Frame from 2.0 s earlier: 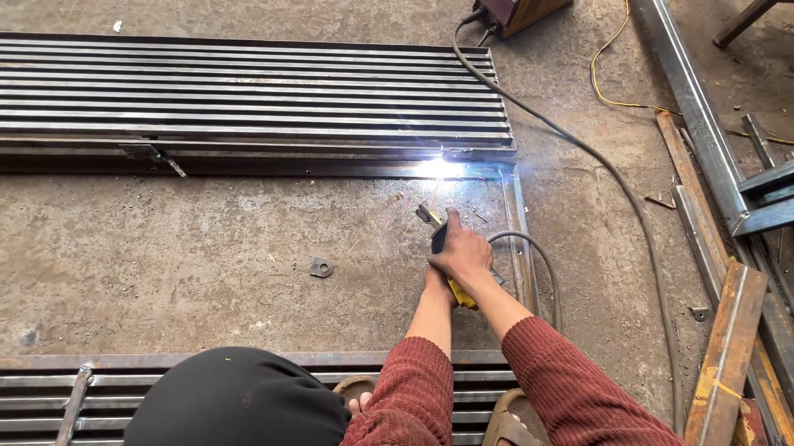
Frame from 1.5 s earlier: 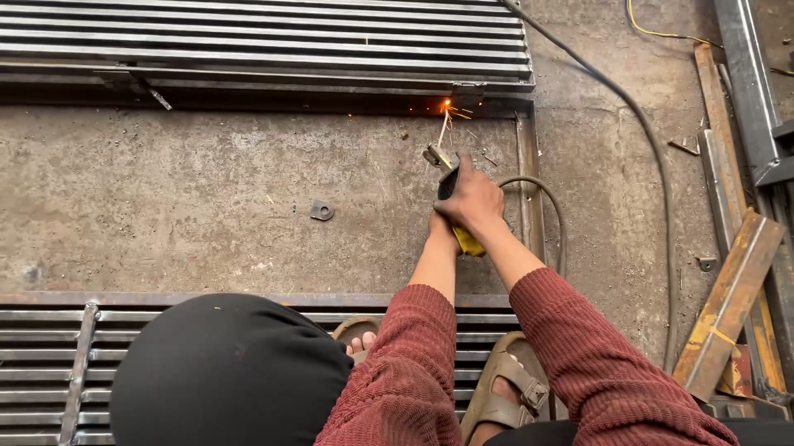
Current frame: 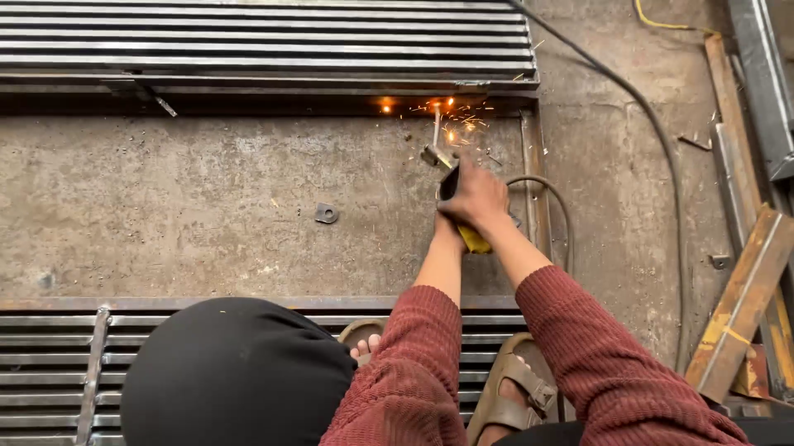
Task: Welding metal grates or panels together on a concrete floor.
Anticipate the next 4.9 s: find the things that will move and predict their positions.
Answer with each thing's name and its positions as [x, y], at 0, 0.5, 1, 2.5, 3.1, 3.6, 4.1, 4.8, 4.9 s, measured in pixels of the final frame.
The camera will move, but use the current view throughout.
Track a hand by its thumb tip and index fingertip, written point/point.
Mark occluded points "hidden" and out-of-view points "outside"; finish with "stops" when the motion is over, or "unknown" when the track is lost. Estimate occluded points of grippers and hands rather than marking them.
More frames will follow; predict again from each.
welding electrode holder with rod and cable: [450, 177] [454, 174] [453, 174] [453, 175] [456, 179] [452, 175] [454, 173] [445, 171] [430, 172]
left hand: [449, 191]/[471, 186] [448, 193]/[472, 185] [451, 188]/[473, 181] [447, 192]/[473, 185] [451, 194]/[471, 187] [448, 191]/[473, 186] [450, 187]/[475, 181] [447, 175]/[481, 169] [443, 173]/[475, 164]
right hand: [442, 208]/[459, 151] [441, 200]/[467, 145] [442, 200]/[468, 148] [442, 202]/[469, 148] [443, 206]/[470, 154] [441, 203]/[466, 149] [441, 198]/[470, 145] [433, 207]/[441, 141] [418, 206]/[433, 140]

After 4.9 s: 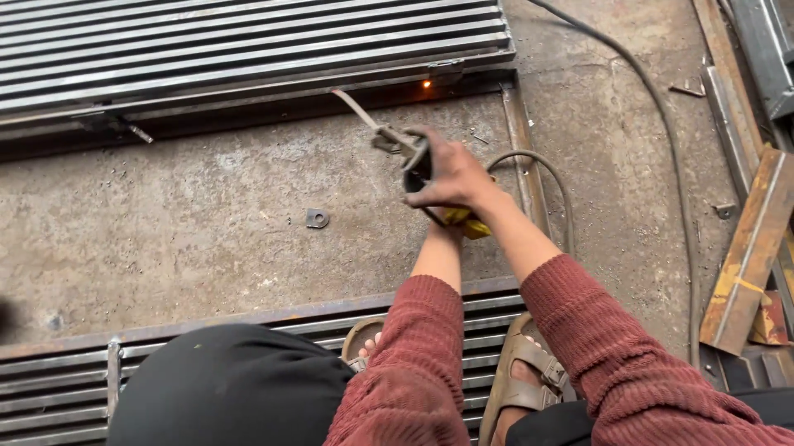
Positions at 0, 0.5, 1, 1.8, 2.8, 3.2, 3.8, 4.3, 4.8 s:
welding electrode holder with rod and cable: [417, 161] [351, 122] [374, 59] outside hidden hidden hidden hidden hidden
yellow work glove: [464, 222] [397, 193] [275, 267] [266, 186] hidden hidden hidden hidden hidden
left hand: [432, 160]/[464, 146] [350, 128]/[381, 109] [312, 214]/[314, 215] [349, 174]/[342, 165] unknown
right hand: [408, 199]/[414, 126] [334, 166]/[346, 86] [339, 45]/[375, 36] outside unknown

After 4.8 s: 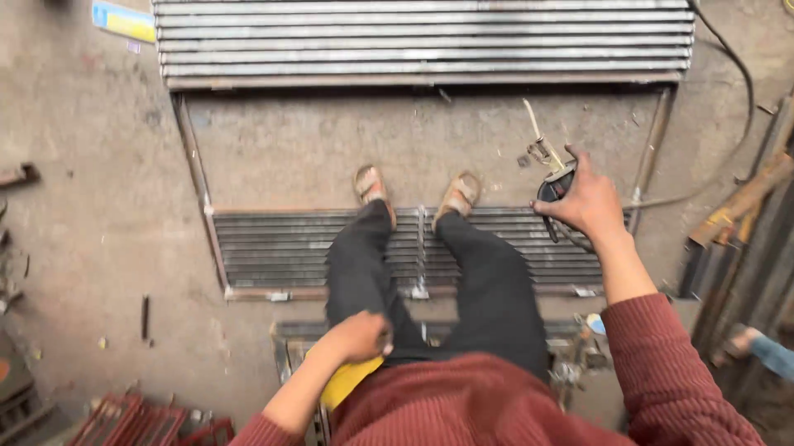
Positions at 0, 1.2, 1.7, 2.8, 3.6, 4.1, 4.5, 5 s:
welding electrode holder with rod and cable: [558, 182] [462, 202] [462, 205] [461, 199] stops
yellow work glove: [347, 378] [465, 248] [466, 249] [468, 245] stops
left hand: [382, 346]/[386, 341] [450, 208]/[466, 212] [456, 208]/[473, 213] [456, 202]/[471, 206] [459, 200]/[475, 204] [460, 204]/[478, 208] [462, 200]/[479, 205] [460, 197]/[475, 201]
right hand: [536, 207]/[573, 146] [447, 229]/[460, 180] stops

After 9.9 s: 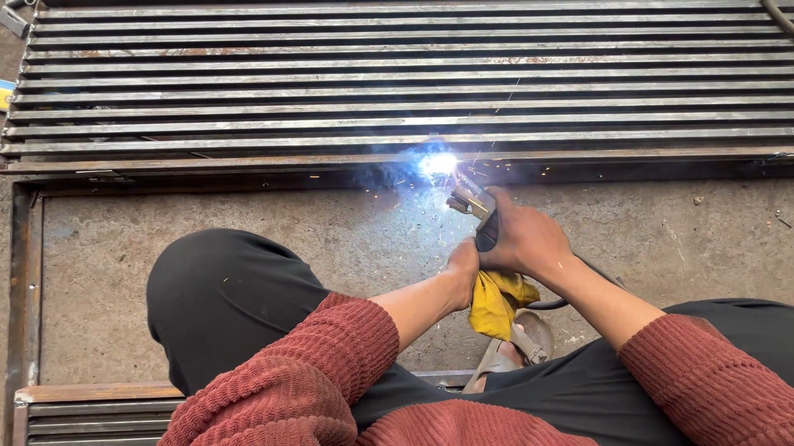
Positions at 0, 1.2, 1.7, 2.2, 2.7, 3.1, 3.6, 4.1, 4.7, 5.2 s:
welding electrode holder with rod and cable: [488, 225] [503, 195] [493, 204] [493, 208] [494, 207] [494, 205] [494, 205] [494, 205] [499, 187] [493, 183]
yellow work glove: [496, 302] [516, 282] [521, 280] [519, 283] [520, 283] [520, 282] [518, 280] [516, 279] [518, 266] [511, 258]
left hand: [478, 237]/[498, 245] [483, 217]/[509, 233] [498, 221]/[500, 231] [499, 225]/[496, 235] [498, 225]/[497, 236] [500, 224]/[501, 236] [500, 223]/[502, 233] [500, 221]/[499, 231] [504, 209]/[499, 221] [498, 202]/[496, 211]
right hand: [475, 259]/[490, 187] [491, 234]/[505, 165] [493, 229]/[489, 172] [495, 234]/[491, 177] [496, 233]/[491, 177] [496, 233]/[493, 177] [494, 232]/[492, 177] [494, 233]/[494, 176] [500, 214]/[498, 162] [497, 202]/[499, 158]

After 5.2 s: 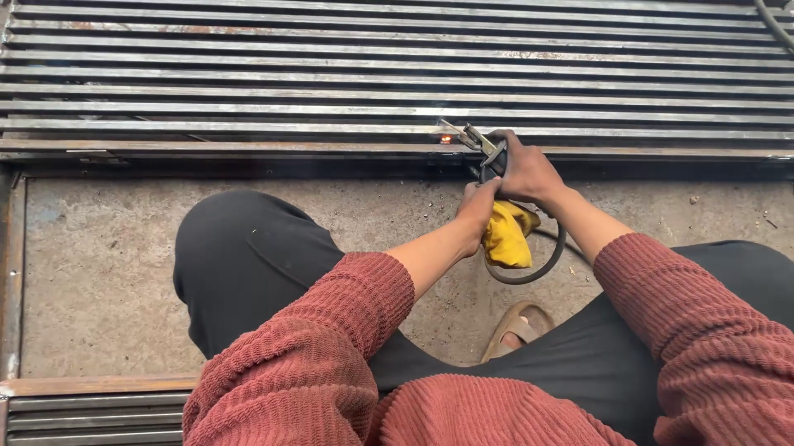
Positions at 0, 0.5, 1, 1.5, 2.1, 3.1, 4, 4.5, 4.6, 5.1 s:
welding electrode holder with rod and cable: [494, 159] [497, 156] [495, 154] [497, 153] [495, 155] [492, 157] [508, 142] [501, 144] stops
yellow work glove: [507, 234] [512, 234] [509, 234] [510, 233] [507, 234] [502, 236] [496, 224] [493, 229] [490, 229] [489, 235]
right hand: [496, 178]/[501, 133] [493, 181]/[499, 131] [495, 177]/[498, 131] [498, 179]/[511, 128] [493, 180]/[502, 134] [489, 180]/[499, 138] [485, 156]/[515, 126] [478, 165]/[517, 113] stops

